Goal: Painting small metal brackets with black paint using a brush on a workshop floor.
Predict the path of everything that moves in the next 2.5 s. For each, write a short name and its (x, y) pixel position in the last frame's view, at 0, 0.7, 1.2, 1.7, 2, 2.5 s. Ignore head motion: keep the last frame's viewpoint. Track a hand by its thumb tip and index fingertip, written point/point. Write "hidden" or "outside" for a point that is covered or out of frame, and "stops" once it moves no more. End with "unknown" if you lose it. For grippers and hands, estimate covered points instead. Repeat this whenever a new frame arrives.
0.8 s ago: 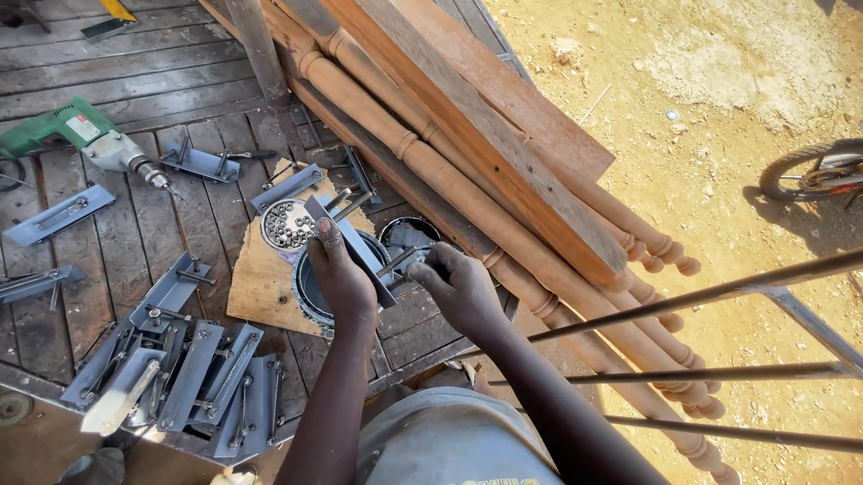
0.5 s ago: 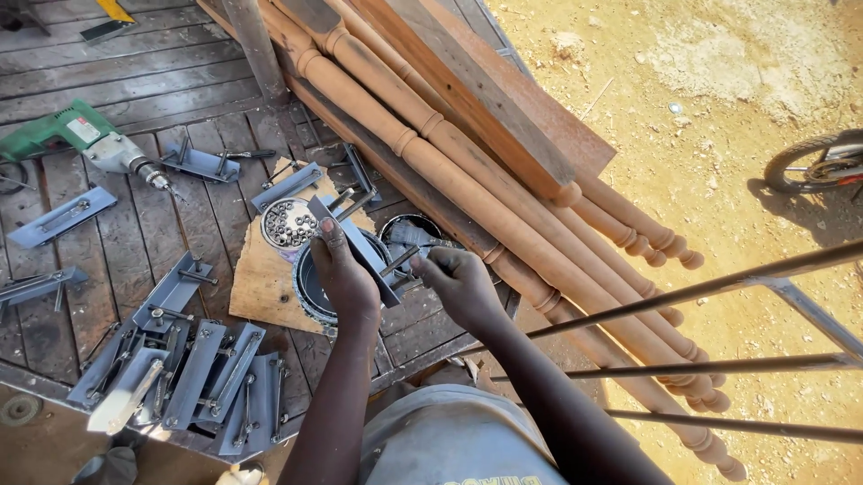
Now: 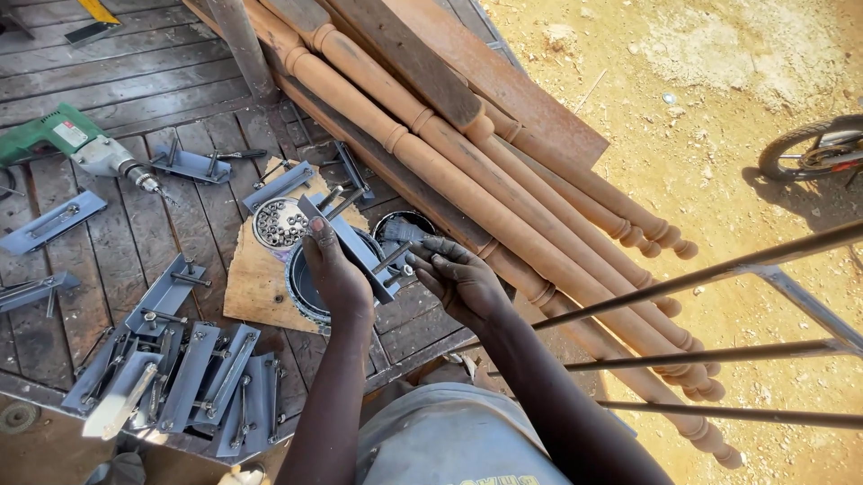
left hand: (313, 214)/(319, 222) (326, 216)/(348, 225) (335, 216)/(353, 231) (335, 214)/(355, 230) (331, 207)/(353, 222) (323, 211)/(328, 224)
right hand: (432, 260)/(425, 243) (425, 253)/(428, 247) (422, 254)/(421, 242) (415, 243)/(419, 251) (426, 229)/(427, 263) (392, 252)/(397, 249)

